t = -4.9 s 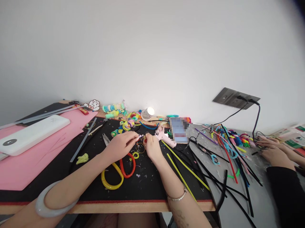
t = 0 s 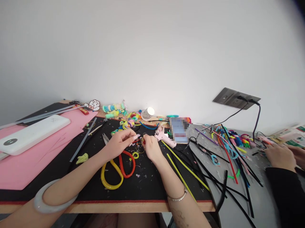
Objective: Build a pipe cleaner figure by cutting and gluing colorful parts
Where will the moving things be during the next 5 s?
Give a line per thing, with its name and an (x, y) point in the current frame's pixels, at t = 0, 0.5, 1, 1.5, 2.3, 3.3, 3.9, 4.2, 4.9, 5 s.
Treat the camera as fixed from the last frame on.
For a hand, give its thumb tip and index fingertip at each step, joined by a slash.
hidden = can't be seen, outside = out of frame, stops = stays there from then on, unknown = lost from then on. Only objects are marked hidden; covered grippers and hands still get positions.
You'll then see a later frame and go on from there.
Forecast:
small pink and black pipe cleaner piece: (138, 136) (139, 136) (139, 136) (139, 136) (136, 131) (132, 128) (133, 132) (136, 133) (138, 135) (138, 135)
red lighter: (143, 141) (143, 141) (143, 141) (143, 141) (145, 133) (138, 142) stops
left hand: (137, 137)/(135, 142) (137, 138)/(136, 142) (137, 138)/(135, 142) (137, 138)/(136, 142) (132, 134)/(135, 134) (131, 130)/(132, 130) (134, 130)/(134, 132) (135, 133)/(135, 135) (136, 135)/(136, 137) (136, 135)/(136, 138)
right hand: (145, 137)/(141, 144) (144, 139)/(140, 143) (145, 138)/(142, 144) (145, 139)/(142, 144) (150, 132)/(147, 138) (145, 136)/(143, 132) (138, 140)/(136, 138) (142, 135)/(141, 132) stops

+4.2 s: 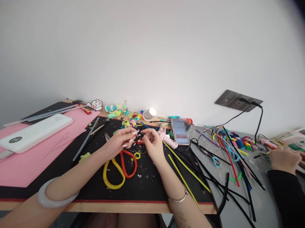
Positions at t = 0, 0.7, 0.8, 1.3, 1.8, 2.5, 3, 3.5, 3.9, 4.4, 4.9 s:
small pink and black pipe cleaner piece: (139, 133) (141, 135) (141, 135) (141, 135) (141, 136) (141, 136) (143, 134) (138, 136) (137, 136) (134, 131) (133, 128)
left hand: (137, 133)/(137, 136) (138, 135)/(138, 138) (139, 136)/(138, 138) (138, 136)/(139, 138) (138, 136)/(138, 138) (138, 136)/(137, 139) (139, 135)/(138, 138) (136, 138)/(138, 135) (136, 138)/(137, 136) (135, 135)/(135, 133) (134, 129)/(133, 129)
right hand: (144, 136)/(143, 133) (142, 135)/(142, 134) (142, 135)/(142, 134) (142, 135)/(142, 134) (142, 135)/(141, 134) (142, 135)/(141, 135) (144, 134)/(144, 133) (143, 138)/(141, 135) (142, 139)/(140, 136) (147, 137)/(144, 133) (147, 146)/(143, 140)

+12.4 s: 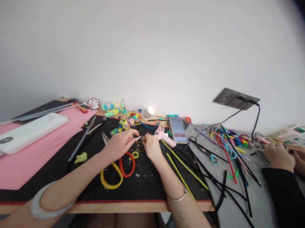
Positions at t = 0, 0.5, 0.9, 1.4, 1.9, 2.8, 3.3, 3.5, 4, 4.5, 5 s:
small pink and black pipe cleaner piece: (140, 137) (140, 137) (140, 138) (140, 139) (130, 127) (122, 122) (122, 122) (121, 121) (124, 125) (125, 126) (133, 134)
red lighter: (144, 139) (144, 139) (144, 139) (145, 139) (142, 137) (138, 145) (138, 145) (141, 144) stops
pink hot glue gun: (164, 136) (164, 136) (164, 136) (164, 136) (164, 136) (164, 136) (164, 136) (168, 137) (160, 131) (161, 124) (156, 129)
left hand: (136, 138)/(137, 137) (136, 138)/(137, 137) (137, 139)/(138, 138) (137, 140)/(139, 139) (131, 128)/(131, 127) (122, 122)/(121, 122) (123, 122)/(122, 122) (122, 122)/(121, 121) (125, 125)/(123, 125) (125, 126)/(124, 127) (133, 135)/(131, 135)
right hand: (146, 140)/(143, 140) (146, 140)/(143, 140) (146, 139)/(145, 139) (147, 139)/(145, 141) (146, 133)/(142, 143) (145, 134)/(143, 138) (144, 134)/(143, 140) (155, 131)/(152, 128) (161, 137)/(166, 131) (158, 129)/(158, 130) (150, 129)/(148, 135)

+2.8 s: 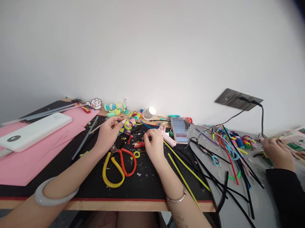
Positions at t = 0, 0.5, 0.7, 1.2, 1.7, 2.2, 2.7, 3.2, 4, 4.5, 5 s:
small pink and black pipe cleaner piece: (124, 122) (124, 122) (123, 121) (126, 125) (127, 126) (135, 134) (134, 132) (134, 131) (137, 136) (136, 140) (137, 141)
pink hot glue gun: (166, 136) (166, 136) (169, 137) (162, 131) (162, 124) (157, 129) (157, 128) (157, 128) (158, 128) (156, 129) (153, 130)
left hand: (125, 121)/(123, 122) (125, 122)/(124, 122) (124, 121)/(123, 121) (127, 125)/(125, 125) (127, 126)/(125, 127) (134, 134)/(133, 134) (135, 132)/(133, 132) (135, 131)/(133, 131) (137, 136)/(135, 137) (137, 140)/(134, 142) (137, 141)/(136, 143)
right hand: (147, 134)/(144, 138) (145, 134)/(144, 140) (156, 131)/(153, 128) (163, 137)/(167, 131) (159, 129)/(160, 130) (152, 129)/(150, 135) (152, 129)/(150, 134) (152, 129)/(150, 135) (152, 129)/(150, 135) (150, 131)/(151, 139) (148, 133)/(151, 141)

